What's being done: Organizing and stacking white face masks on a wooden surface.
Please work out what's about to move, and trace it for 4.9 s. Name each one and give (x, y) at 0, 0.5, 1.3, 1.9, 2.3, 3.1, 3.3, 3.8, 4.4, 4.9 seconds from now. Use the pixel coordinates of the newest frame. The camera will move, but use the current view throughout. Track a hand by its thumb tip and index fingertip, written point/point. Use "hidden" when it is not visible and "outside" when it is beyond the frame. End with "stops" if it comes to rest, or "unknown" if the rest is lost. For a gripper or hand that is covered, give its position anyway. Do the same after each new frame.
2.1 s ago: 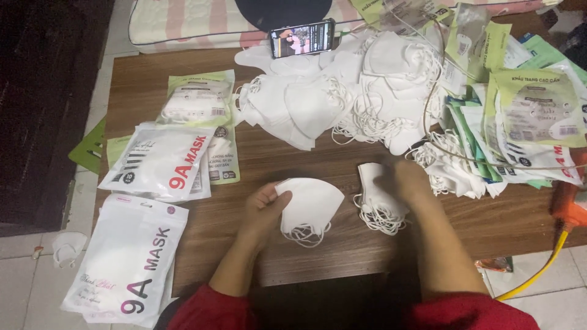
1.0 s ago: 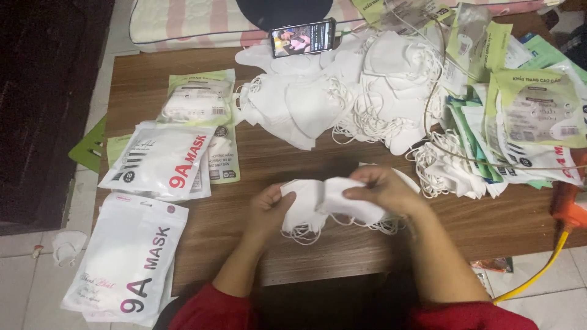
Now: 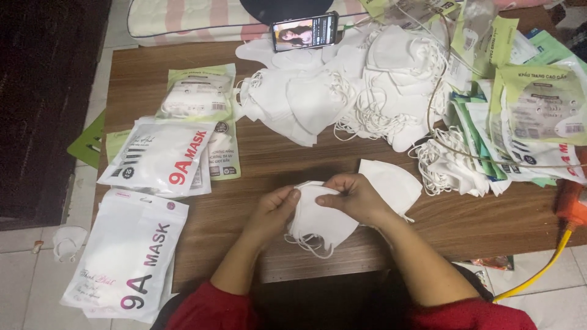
white face mask: (393, 183) (393, 183) (372, 190) (329, 219) (329, 217) hidden hidden hidden hidden hidden
white face mask: hidden hidden hidden (391, 186) (391, 186) (391, 186) (391, 186) (391, 186) (379, 192) (336, 228)
left hand: (293, 195)/(304, 193) (299, 199)/(302, 192) (292, 194)/(293, 186) (303, 196)/(307, 190) (300, 197)/(306, 192) (295, 193)/(299, 185) (297, 192)/(280, 167) (300, 201)/(302, 185) (306, 202)/(305, 188) (317, 217)/(313, 205)
right hand: (321, 203)/(322, 199) (334, 198)/(334, 189) (377, 184)/(377, 171) (325, 206)/(325, 201) (325, 204)/(326, 200) (316, 208)/(325, 173) (320, 203)/(324, 196) (374, 186)/(376, 167) (380, 188)/(383, 171) (329, 217)/(331, 207)

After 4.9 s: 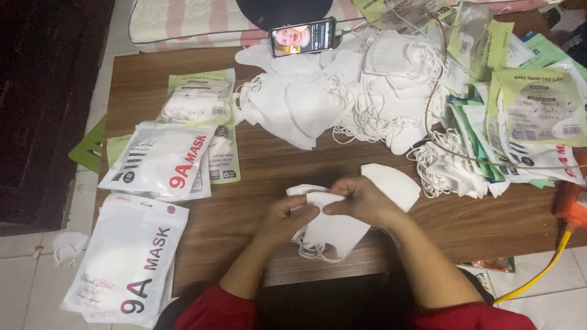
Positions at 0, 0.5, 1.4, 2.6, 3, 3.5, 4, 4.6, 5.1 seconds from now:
white face mask: (393, 185) (393, 185) (380, 187) (330, 217) (319, 211) hidden hidden hidden hidden
white face mask: hidden hidden hidden (390, 187) (390, 187) (390, 187) (390, 187) (372, 191) (332, 211)
left hand: (317, 215)/(313, 204) (295, 192)/(297, 191) (287, 191)/(291, 191) (304, 199)/(306, 197) (297, 195)/(301, 194) (299, 197)/(299, 196) (291, 190)/(293, 190) (286, 186)/(286, 185) (297, 193)/(301, 192)
right hand: (328, 215)/(331, 206) (372, 182)/(375, 162) (387, 171)/(386, 162) (328, 196)/(330, 193) (319, 196)/(328, 180) (327, 198)/(328, 184) (383, 189)/(386, 167) (383, 177)/(383, 169) (332, 195)/(333, 190)

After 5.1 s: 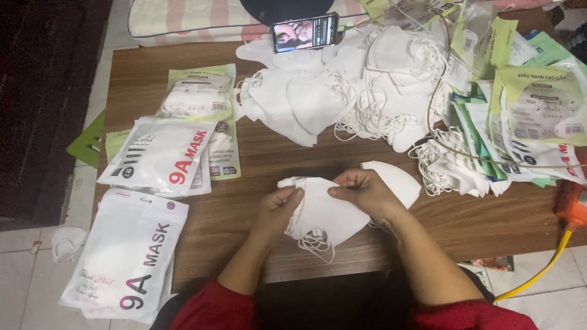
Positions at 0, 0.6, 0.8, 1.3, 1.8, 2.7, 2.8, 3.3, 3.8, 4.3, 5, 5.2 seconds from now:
white face mask: (395, 182) (395, 182) (395, 182) (395, 182) (377, 190) (326, 211) (327, 212) (324, 213) hidden hidden hidden hidden
white face mask: hidden hidden hidden hidden hidden (388, 185) (388, 185) (388, 185) (388, 185) (376, 187) (372, 180) (364, 179)
right hand: (331, 194)/(332, 190) (329, 198)/(329, 195) (327, 200)/(327, 195) (385, 188)/(385, 166) (382, 187)/(386, 172) (329, 200)/(331, 196) (328, 200)/(329, 197) (325, 203)/(326, 198) (384, 187)/(386, 169) (384, 178)/(387, 167) (386, 172)/(387, 160) (377, 174)/(379, 158)

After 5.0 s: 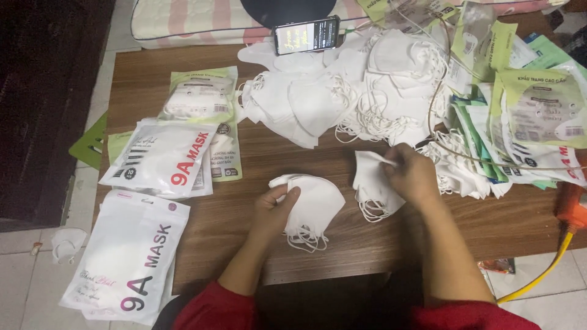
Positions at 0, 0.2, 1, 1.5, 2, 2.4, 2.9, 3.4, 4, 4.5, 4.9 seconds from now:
white face mask: (376, 179) (369, 177) (327, 208) hidden hidden hidden hidden hidden hidden hidden hidden
white face mask: hidden hidden (380, 178) (380, 178) (376, 184) (361, 198) (332, 209) (326, 211) hidden hidden hidden
white face mask: hidden hidden hidden hidden hidden hidden (381, 176) (381, 176) (381, 176) (369, 184) (367, 185)
left hand: (293, 190)/(295, 189) (291, 188)/(293, 187) (302, 192)/(304, 190) (296, 191)/(298, 188) (294, 190)/(294, 187) (291, 187)/(291, 185) (303, 193)/(305, 191) (305, 194)/(307, 193) (293, 187)/(294, 186) stops
right hand: (387, 172)/(388, 160) (379, 174)/(381, 158) (331, 193)/(332, 188) (365, 176)/(367, 164) (391, 174)/(391, 162) (371, 182)/(372, 172) (338, 195)/(340, 188) (335, 197)/(336, 190) (383, 178)/(388, 164) (391, 170)/(385, 166) (381, 180)/(384, 168)

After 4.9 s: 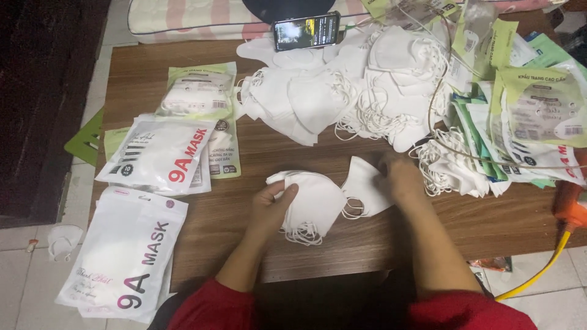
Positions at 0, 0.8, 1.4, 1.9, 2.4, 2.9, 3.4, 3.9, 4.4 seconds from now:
stack of white face masks: (311, 203) (305, 205) (317, 210) (311, 224) (312, 283) (314, 292) (332, 297) (338, 263) (286, 219)
white face mask: (368, 185) (339, 205) (327, 210) hidden hidden hidden hidden hidden hidden
left hand: (289, 187)/(290, 185) (298, 190)/(299, 187) (308, 200)/(305, 192) (296, 211)/(291, 206) (297, 289)/(295, 273) (303, 305)/(302, 282) (309, 295)/(315, 282) (313, 255)/(317, 244) (266, 200)/(244, 164)
right hand: (381, 180)/(384, 168) (353, 191)/(350, 184) (336, 194)/(337, 189) (352, 153)/(353, 144) (376, 87)/(375, 62) (387, 83)/(388, 75) (358, 221)/(350, 206) (341, 239)/(333, 226) (361, 189)/(361, 170)

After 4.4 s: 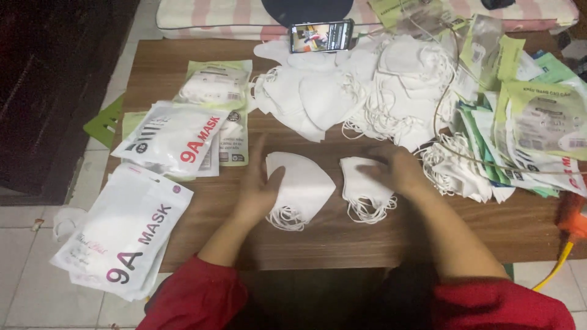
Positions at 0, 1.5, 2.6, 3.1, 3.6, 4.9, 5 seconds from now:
stack of white face masks: (300, 187) (308, 189) (301, 183) (308, 190) (306, 191) (308, 199) (309, 199)
small stack of white face masks: (367, 183) (353, 180) (356, 181) (355, 187) stops
white face mask: hidden hidden hidden (372, 181) (378, 182) (335, 201) (331, 200)
left hand: (283, 166)/(264, 132) (302, 174)/(301, 171) (285, 164)/(287, 166) (292, 168)/(292, 171) (295, 170)/(292, 172) (306, 176)/(312, 179) (304, 176)/(311, 180)
right hand: (369, 172)/(370, 155) (371, 181)/(369, 163) (359, 197)/(357, 190) (375, 181)/(376, 159) (382, 168)/(382, 160) (335, 180)/(339, 175) (330, 178)/(333, 165)

